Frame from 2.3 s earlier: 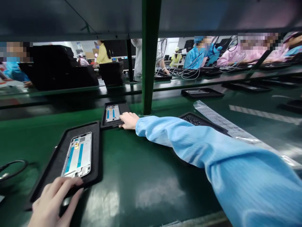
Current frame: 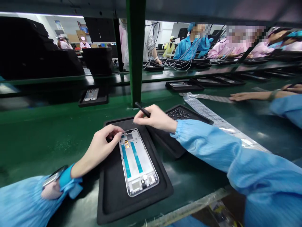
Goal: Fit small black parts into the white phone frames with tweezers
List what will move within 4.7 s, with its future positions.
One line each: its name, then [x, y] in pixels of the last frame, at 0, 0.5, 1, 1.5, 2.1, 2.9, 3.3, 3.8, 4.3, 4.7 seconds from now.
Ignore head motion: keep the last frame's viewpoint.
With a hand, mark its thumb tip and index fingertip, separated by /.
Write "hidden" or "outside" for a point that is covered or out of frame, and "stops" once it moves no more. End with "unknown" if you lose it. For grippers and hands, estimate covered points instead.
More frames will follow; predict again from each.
black tweezers: [143, 110] [127, 119] [120, 129] [123, 130] [123, 132] [123, 130] [120, 124] [134, 110] [125, 116] [124, 118]
left hand: [124, 136]/[124, 135] [117, 131]/[117, 134] [117, 135]/[118, 137] [116, 135]/[119, 135] [116, 136]/[119, 135] [117, 136]/[121, 136] [118, 136]/[121, 138] [115, 138]/[121, 138] stops
right hand: [139, 119]/[138, 121] [118, 128]/[118, 130] [120, 132]/[119, 133] [126, 133]/[124, 133] [125, 134]/[124, 133] [125, 134]/[123, 134] [125, 133]/[124, 133] [124, 109]/[126, 124] [118, 126]/[120, 122] [118, 128]/[120, 124]

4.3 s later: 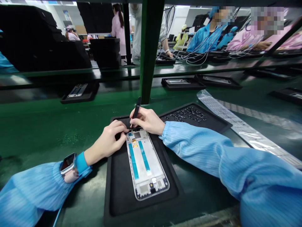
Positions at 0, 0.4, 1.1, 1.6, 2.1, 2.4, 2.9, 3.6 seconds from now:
black tweezers: [136, 112] [135, 114] [135, 114] [136, 115] [139, 113] [138, 114] [137, 113] [145, 106]
left hand: [125, 132]/[130, 134] [125, 132]/[130, 134] [125, 132]/[130, 134] [126, 132]/[132, 133] [126, 133]/[132, 133] [127, 133]/[132, 133] [126, 132]/[131, 133] [150, 213]/[147, 210]
right hand: [129, 122]/[131, 118] [129, 124]/[131, 120] [129, 123]/[131, 123] [131, 123]/[133, 123] [132, 122]/[134, 121] [132, 122]/[134, 122] [130, 122]/[133, 122] [131, 112]/[136, 114]

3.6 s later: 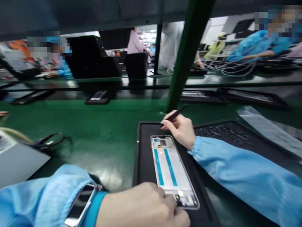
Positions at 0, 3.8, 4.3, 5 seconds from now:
black tray with white phone frame: [170, 173] [127, 91] stops
black tray with white phone frame: [201, 96] [151, 102] [156, 154] [165, 163]
black tweezers: [174, 115] hidden [191, 184] [200, 124]
right hand: [158, 119]/[162, 121] [154, 117]/[153, 113] [197, 185]/[185, 183] [196, 128]/[192, 127]

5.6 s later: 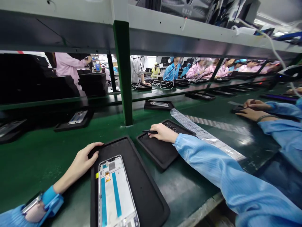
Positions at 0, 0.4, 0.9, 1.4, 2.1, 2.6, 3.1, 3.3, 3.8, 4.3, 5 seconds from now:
black tweezers: [151, 132] [151, 132] [114, 141] [111, 149] [108, 157] [107, 159] [104, 166] [106, 162] [106, 150] [113, 142] [110, 146]
left hand: [99, 151]/[102, 144] [99, 150]/[102, 144] [105, 153]/[106, 153] [106, 154]/[109, 156] [98, 169]/[103, 164] [98, 168]/[103, 164] [97, 170]/[106, 162] [96, 170]/[107, 162] [100, 165]/[106, 168] [98, 164]/[105, 167] [98, 163]/[104, 167]
right hand: [150, 136]/[149, 136] [149, 134]/[148, 135] [108, 148]/[108, 150] [110, 152]/[110, 153] [110, 161]/[111, 162] [110, 162]/[113, 161] [110, 167]/[109, 163] [110, 163]/[111, 163] [110, 162]/[110, 162] [105, 140]/[109, 151] [101, 157]/[107, 155]

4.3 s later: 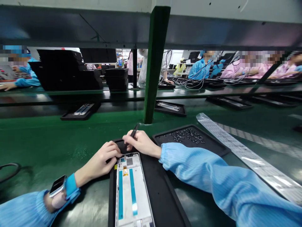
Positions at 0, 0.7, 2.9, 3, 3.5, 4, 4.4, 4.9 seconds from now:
black tray with white phone frame: [143, 187] [143, 187] hidden hidden [120, 110] [114, 108] stops
black tray with white phone frame: [169, 108] [169, 108] [169, 108] [169, 108] [169, 108] [157, 107] [154, 107] [125, 124]
white phone frame: [168, 107] [168, 107] [168, 107] [168, 107] [168, 107] [159, 106] [156, 107] [122, 121]
black tweezers: [132, 136] [129, 140] hidden hidden [128, 134] [127, 136] [127, 138] [136, 123]
right hand: [125, 133]/[127, 145] [120, 149]/[125, 148] unknown

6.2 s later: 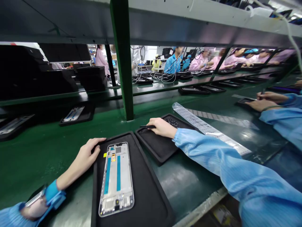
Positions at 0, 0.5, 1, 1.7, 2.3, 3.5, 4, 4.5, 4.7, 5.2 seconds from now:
black tray with white phone frame: [128, 183] [128, 183] [136, 182] [136, 182] [135, 181] [139, 184] stops
white phone frame: [117, 178] [117, 178] [117, 178] [117, 178] [117, 178] [130, 185] [142, 181] stops
black tweezers: [148, 127] [150, 127] [147, 128] [149, 125] [130, 122] [121, 140] [121, 143] [121, 146] [120, 147] [119, 139]
left hand: [99, 146]/[105, 140] [101, 145]/[106, 140] [103, 148]/[108, 142] [102, 148]/[108, 142] [106, 146]/[109, 142] [113, 150]/[116, 147] [113, 152]/[115, 154] [114, 151]/[115, 153] [114, 151]/[115, 153] [115, 155]/[119, 155]
right hand: [148, 128]/[146, 129] [148, 130]/[148, 129] [146, 130]/[148, 130] [147, 129]/[150, 130] [127, 129]/[128, 132] [122, 146]/[121, 148] [123, 149]/[121, 149] stops

